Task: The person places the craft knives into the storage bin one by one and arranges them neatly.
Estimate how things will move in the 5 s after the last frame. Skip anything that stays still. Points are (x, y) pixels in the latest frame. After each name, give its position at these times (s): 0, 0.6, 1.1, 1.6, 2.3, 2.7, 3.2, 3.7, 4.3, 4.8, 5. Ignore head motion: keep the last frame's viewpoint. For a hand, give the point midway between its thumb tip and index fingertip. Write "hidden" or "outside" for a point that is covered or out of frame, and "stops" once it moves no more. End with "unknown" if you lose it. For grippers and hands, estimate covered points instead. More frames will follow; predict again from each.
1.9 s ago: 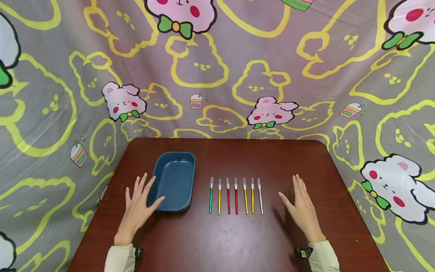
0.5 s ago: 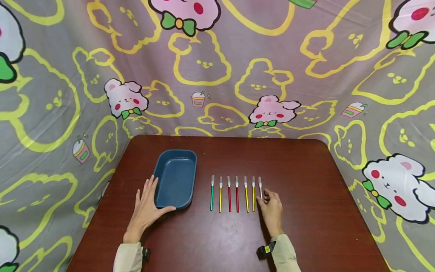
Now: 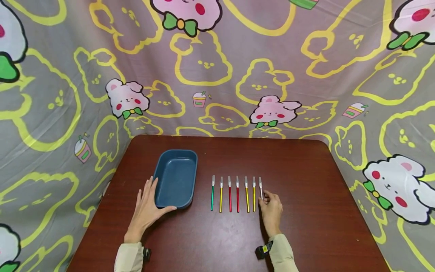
blue storage bin: (176, 179) (179, 180) (181, 180) (184, 181) stops
silver craft knife: (262, 195) (263, 194) (254, 189) (240, 182) (220, 179) (202, 182) (192, 181) (184, 184) (179, 190) (175, 191) (174, 191)
right hand: (262, 196) (265, 196) (256, 191) (241, 184) (219, 182) (201, 184) (191, 184) (182, 187) (177, 192) stops

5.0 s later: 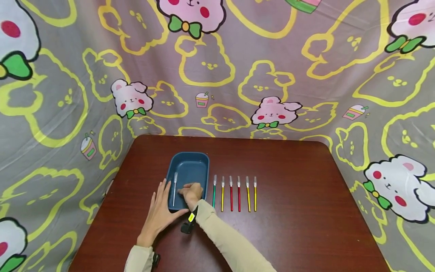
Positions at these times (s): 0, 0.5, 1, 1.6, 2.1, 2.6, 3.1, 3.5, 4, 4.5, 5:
right hand: (180, 189) (182, 186) (194, 186) (223, 184) (240, 187) (248, 193) (256, 193) stops

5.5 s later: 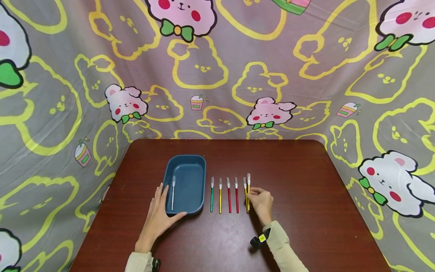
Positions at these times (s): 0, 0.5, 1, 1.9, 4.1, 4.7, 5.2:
gold craft knife: (248, 192) (233, 187) (219, 182) (190, 182) (178, 193) stops
right hand: (249, 193) (233, 189) (218, 184) (189, 183) (178, 193) (184, 188) (199, 186)

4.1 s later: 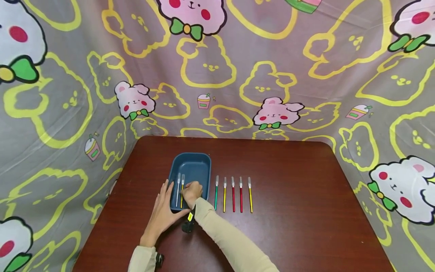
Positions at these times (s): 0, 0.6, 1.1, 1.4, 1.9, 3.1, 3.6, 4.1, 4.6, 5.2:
right hand: (183, 190) (189, 185) (204, 184) (217, 185) (239, 186) (253, 196) (251, 197) (250, 198) (251, 198) (251, 192)

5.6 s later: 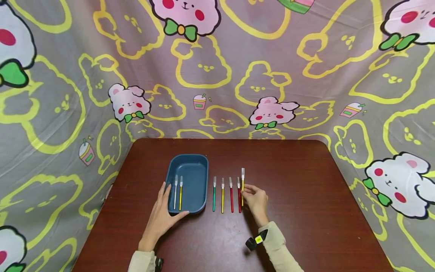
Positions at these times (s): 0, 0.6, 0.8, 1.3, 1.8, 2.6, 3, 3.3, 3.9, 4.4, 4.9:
gold craft knife: (243, 187) (223, 183) (215, 182) (195, 185) (185, 189) (181, 193) stops
right hand: (242, 189) (222, 185) (214, 185) (194, 187) (184, 191) (180, 196) (179, 196) (180, 195) (179, 191) (184, 191) (191, 191)

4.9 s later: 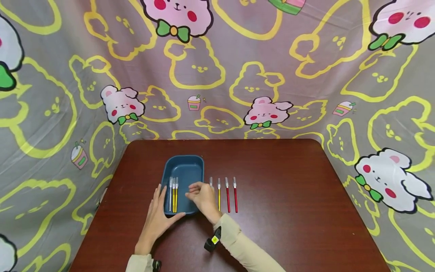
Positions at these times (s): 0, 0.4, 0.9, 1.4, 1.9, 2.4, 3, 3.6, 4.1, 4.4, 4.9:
red craft knife: (235, 194) (235, 194) (235, 194) (235, 194) (235, 194) (235, 194) (236, 194) (236, 193) (236, 193) (235, 192) (226, 188)
right hand: (187, 193) (197, 194) (208, 195) (221, 195) (234, 195) (235, 196) (235, 196) (237, 195) (237, 195) (236, 193) (227, 188)

